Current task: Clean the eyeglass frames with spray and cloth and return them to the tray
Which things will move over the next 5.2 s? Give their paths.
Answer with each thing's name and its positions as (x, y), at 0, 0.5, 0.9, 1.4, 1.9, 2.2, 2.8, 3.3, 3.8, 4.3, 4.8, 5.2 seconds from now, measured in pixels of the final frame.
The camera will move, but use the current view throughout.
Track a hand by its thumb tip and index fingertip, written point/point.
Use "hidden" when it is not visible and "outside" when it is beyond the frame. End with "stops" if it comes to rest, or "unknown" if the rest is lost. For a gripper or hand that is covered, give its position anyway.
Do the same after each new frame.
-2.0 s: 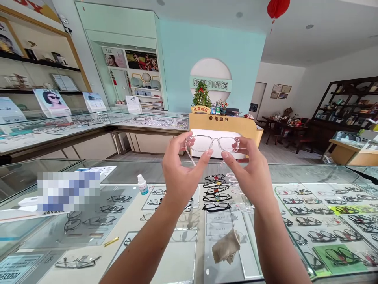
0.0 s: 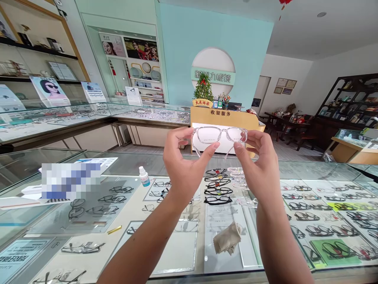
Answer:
right hand: (236, 144)/(245, 135) (236, 145)/(248, 132) (235, 146)/(249, 133) (234, 146)/(247, 135) (234, 146)/(247, 136) (234, 145)/(246, 136) (233, 144)/(249, 138) (229, 144)/(234, 136) (227, 143)/(231, 137) (229, 142)/(240, 134) (231, 141)/(239, 130) (230, 142)/(237, 132)

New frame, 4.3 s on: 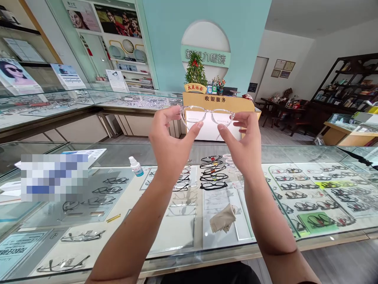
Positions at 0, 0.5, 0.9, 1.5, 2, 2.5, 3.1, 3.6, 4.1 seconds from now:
left hand: (201, 124)/(181, 110) (204, 123)/(184, 114) (204, 124)/(183, 113) (206, 127)/(187, 114) (206, 124)/(191, 117) (207, 124)/(186, 115) (206, 127)/(178, 108) (208, 128)/(180, 109) (209, 128)/(184, 110)
right hand: (220, 126)/(233, 118) (223, 126)/(232, 113) (223, 127)/(230, 115) (222, 128)/(234, 118) (221, 127)/(236, 119) (221, 129)/(234, 117) (239, 115)/(235, 116) stops

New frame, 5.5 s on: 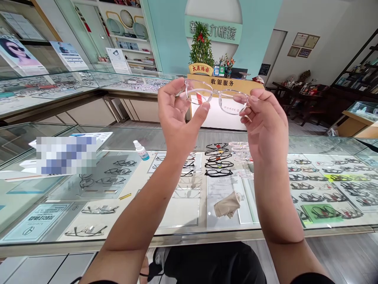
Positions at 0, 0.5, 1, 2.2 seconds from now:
clear eyeglasses: (217, 96) (217, 109) (220, 116) (241, 140)
left hand: (207, 110)/(187, 83) (224, 120)/(206, 83) (221, 129)/(211, 86) (236, 139)/(236, 142)
right hand: (251, 98)/(244, 97) (229, 114)/(226, 117) (225, 117)/(223, 122) (280, 137)/(288, 148)

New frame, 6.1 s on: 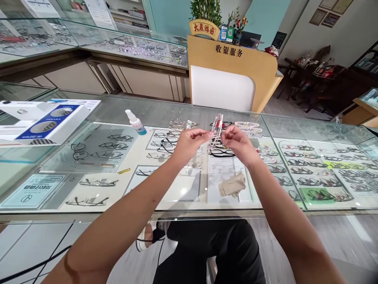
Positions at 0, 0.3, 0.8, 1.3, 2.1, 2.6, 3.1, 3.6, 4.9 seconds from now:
clear eyeglasses: (217, 133) (220, 136) (220, 136) (221, 133) (199, 120) (208, 122) (211, 121) (218, 126) (238, 125)
left hand: (217, 135)/(213, 136) (220, 137)/(216, 140) (219, 138)/(216, 138) (219, 138)/(215, 137) (200, 123)/(199, 124) (205, 128)/(206, 127) (205, 128)/(205, 128) (211, 133)/(210, 134) (149, 116)/(139, 116)
right hand: (222, 141)/(227, 136) (221, 143)/(225, 137) (219, 144)/(225, 137) (222, 139)/(227, 136) (234, 133)/(236, 130) (209, 154)/(205, 129) (216, 145)/(217, 122) (219, 140)/(222, 122) (231, 133)/(226, 125)

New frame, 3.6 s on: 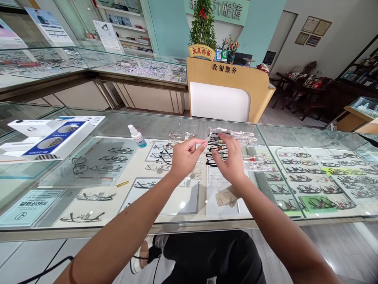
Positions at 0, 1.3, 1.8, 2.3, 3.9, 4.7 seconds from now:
clear eyeglasses: (213, 137) (231, 136) (224, 134) (208, 142) (232, 133) (235, 131)
small white spray bottle: (137, 136) (132, 134) (183, 142) (194, 147) (138, 128) (134, 134)
left hand: (206, 144)/(206, 145) (150, 130)/(140, 131) (181, 125)/(190, 147) (198, 138)/(199, 152) (151, 131)/(147, 129) (141, 123)/(121, 117)
right hand: (214, 150)/(217, 133) (225, 143)/(221, 135) (220, 147)/(212, 140) (209, 155)/(198, 154) (235, 135)/(224, 133) (238, 133)/(226, 133)

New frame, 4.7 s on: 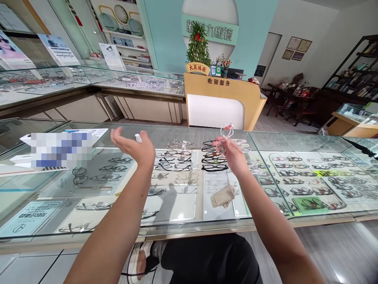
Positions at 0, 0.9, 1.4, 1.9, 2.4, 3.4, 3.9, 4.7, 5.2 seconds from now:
clear eyeglasses: (224, 139) (228, 137) (221, 139) (214, 142) (212, 143) (210, 146) (212, 145) (213, 144) (207, 150)
beige cleaning cloth: (223, 196) (221, 183) (211, 159) (206, 157) (205, 159) (204, 160) (204, 161) (195, 156) (199, 152)
left hand: (143, 135)/(126, 130) (223, 173)/(220, 175) (208, 151)/(207, 152) (207, 151)/(205, 145) (209, 154)/(210, 159) (207, 151)/(212, 157) (210, 153)/(212, 155) (195, 142)/(200, 147) (197, 143)/(206, 148)
right hand: (226, 140)/(217, 140) (230, 138)/(220, 137) (222, 142)/(214, 142) (215, 146)/(207, 148) (212, 147)/(204, 147) (208, 151)/(200, 151) (208, 150)/(199, 151) (216, 146)/(208, 152) (208, 153)/(201, 162)

